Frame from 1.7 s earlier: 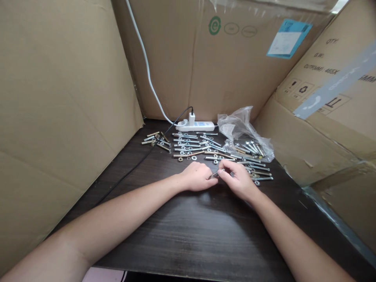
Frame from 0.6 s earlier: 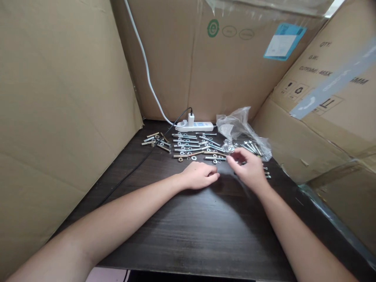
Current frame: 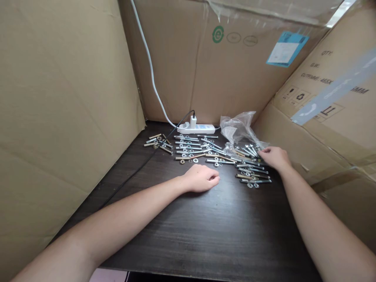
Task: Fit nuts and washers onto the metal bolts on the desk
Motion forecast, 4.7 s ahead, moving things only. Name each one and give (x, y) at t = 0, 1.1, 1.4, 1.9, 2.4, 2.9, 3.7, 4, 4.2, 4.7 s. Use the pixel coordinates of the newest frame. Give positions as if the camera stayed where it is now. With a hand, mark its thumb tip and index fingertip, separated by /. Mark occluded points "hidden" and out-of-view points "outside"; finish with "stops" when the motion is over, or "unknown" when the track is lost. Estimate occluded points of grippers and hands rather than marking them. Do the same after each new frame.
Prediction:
left hand: (219, 179)/(209, 184) (207, 164)/(206, 161) (208, 163)/(206, 162) (213, 159)/(213, 157) (216, 163)/(217, 162) (213, 156)/(210, 158) (215, 159)/(211, 160) (215, 160)/(211, 162) (215, 162)/(213, 162) (219, 169)/(219, 168)
right hand: (259, 153)/(260, 154) (228, 164)/(225, 163) (225, 164)/(223, 163) (228, 160)/(225, 157) (220, 166)/(217, 160) (223, 163)/(218, 159) (224, 167)/(221, 166) (223, 168)/(221, 167) (223, 168)/(223, 169) (223, 164)/(222, 169)

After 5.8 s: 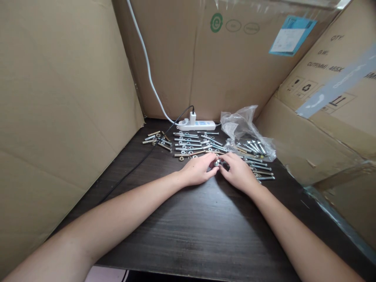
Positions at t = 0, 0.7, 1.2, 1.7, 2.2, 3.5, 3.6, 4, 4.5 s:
right hand: (220, 166)/(217, 160) (224, 163)/(221, 157) (221, 166)/(219, 161) (222, 166)/(219, 161) (222, 165)/(220, 160) (224, 166)/(227, 166) (225, 166)/(221, 161) stops

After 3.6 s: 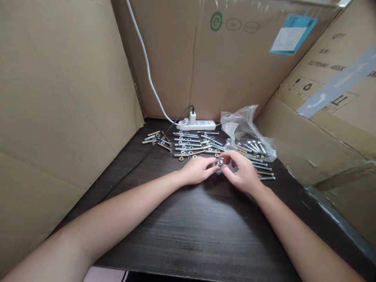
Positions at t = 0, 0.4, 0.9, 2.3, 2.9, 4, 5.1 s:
right hand: (225, 167)/(221, 161) (224, 167)/(222, 164) (223, 167)/(219, 162) (218, 165)/(227, 171) (217, 164)/(229, 172) (220, 165)/(225, 168) (217, 167)/(225, 169)

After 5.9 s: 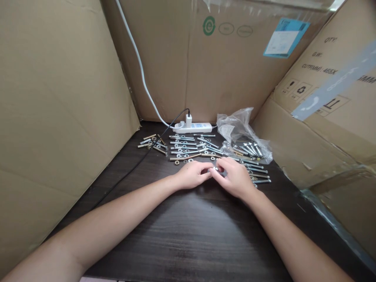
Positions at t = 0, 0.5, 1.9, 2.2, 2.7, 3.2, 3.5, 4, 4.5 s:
silver hex bolt: (211, 169) (211, 169) (212, 169) (211, 170) (214, 166) (217, 163) stops
left hand: (214, 174)/(214, 177) (214, 175)/(216, 176) (214, 175)/(214, 177) (214, 175)/(215, 176) (213, 169)/(214, 168) (211, 164)/(209, 168) (211, 164)/(208, 171) (212, 166)/(209, 167) (212, 168)/(210, 165)
right hand: (212, 170)/(222, 175) (214, 170)/(222, 175) (213, 170)/(221, 176) (214, 171)/(221, 177) (218, 163)/(225, 173) (224, 156)/(229, 170) stops

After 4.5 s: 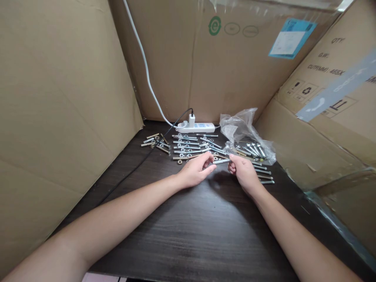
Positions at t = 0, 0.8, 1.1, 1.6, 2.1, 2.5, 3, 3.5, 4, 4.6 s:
silver hex bolt: (221, 161) (221, 163) (214, 159) (257, 147) (261, 148) stops
long silver bolt: (266, 183) (266, 183) (266, 183) (266, 183) (266, 183) (266, 183) (254, 181) (250, 180) (233, 177) (199, 160)
left hand: (216, 167)/(213, 165) (217, 171)/(213, 171) (218, 171)/(214, 172) (216, 171)/(210, 178) (215, 172)/(209, 178) (215, 173)/(209, 178) (215, 172)/(209, 178) (215, 172)/(210, 179) (214, 180)/(221, 182) (206, 154)/(205, 154)
right hand: (229, 154)/(234, 169) (227, 156)/(228, 167) (215, 167)/(214, 164) (255, 151)/(256, 150) (259, 152)/(258, 152) (266, 155)/(264, 154) (271, 185)/(269, 183) (266, 182)/(264, 182) (249, 179)/(247, 179) (208, 169)/(210, 165)

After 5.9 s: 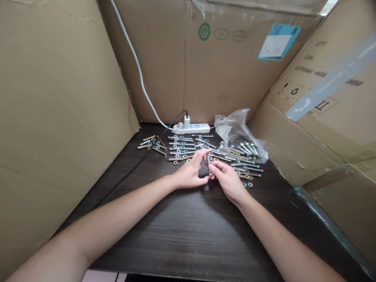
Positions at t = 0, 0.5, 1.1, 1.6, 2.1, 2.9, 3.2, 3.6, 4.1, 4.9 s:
long silver bolt: (209, 163) (206, 160) (209, 164) (210, 166) (211, 168) (214, 176) (214, 175) (216, 173) (215, 175) (214, 176)
small silver washer: (250, 185) (250, 185) (249, 184) (243, 184) (234, 178) (218, 165) (218, 165) (220, 164) (219, 164) (216, 165)
left hand: (209, 178)/(212, 151) (209, 174)/(209, 151) (211, 177)/(211, 154) (212, 180)/(212, 156) (213, 182)/(213, 157) (213, 189)/(220, 163) (212, 187)/(220, 163) (213, 185)/(220, 164) (215, 189)/(219, 161) (214, 189)/(218, 165)
right hand: (208, 166)/(206, 167) (207, 166)/(205, 169) (251, 185)/(249, 183) (245, 185)/(244, 184) (235, 180)/(237, 181) (219, 167)/(219, 168) (219, 166)/(219, 166) (220, 165)/(220, 164) (219, 167)/(218, 166) (218, 167)/(215, 166)

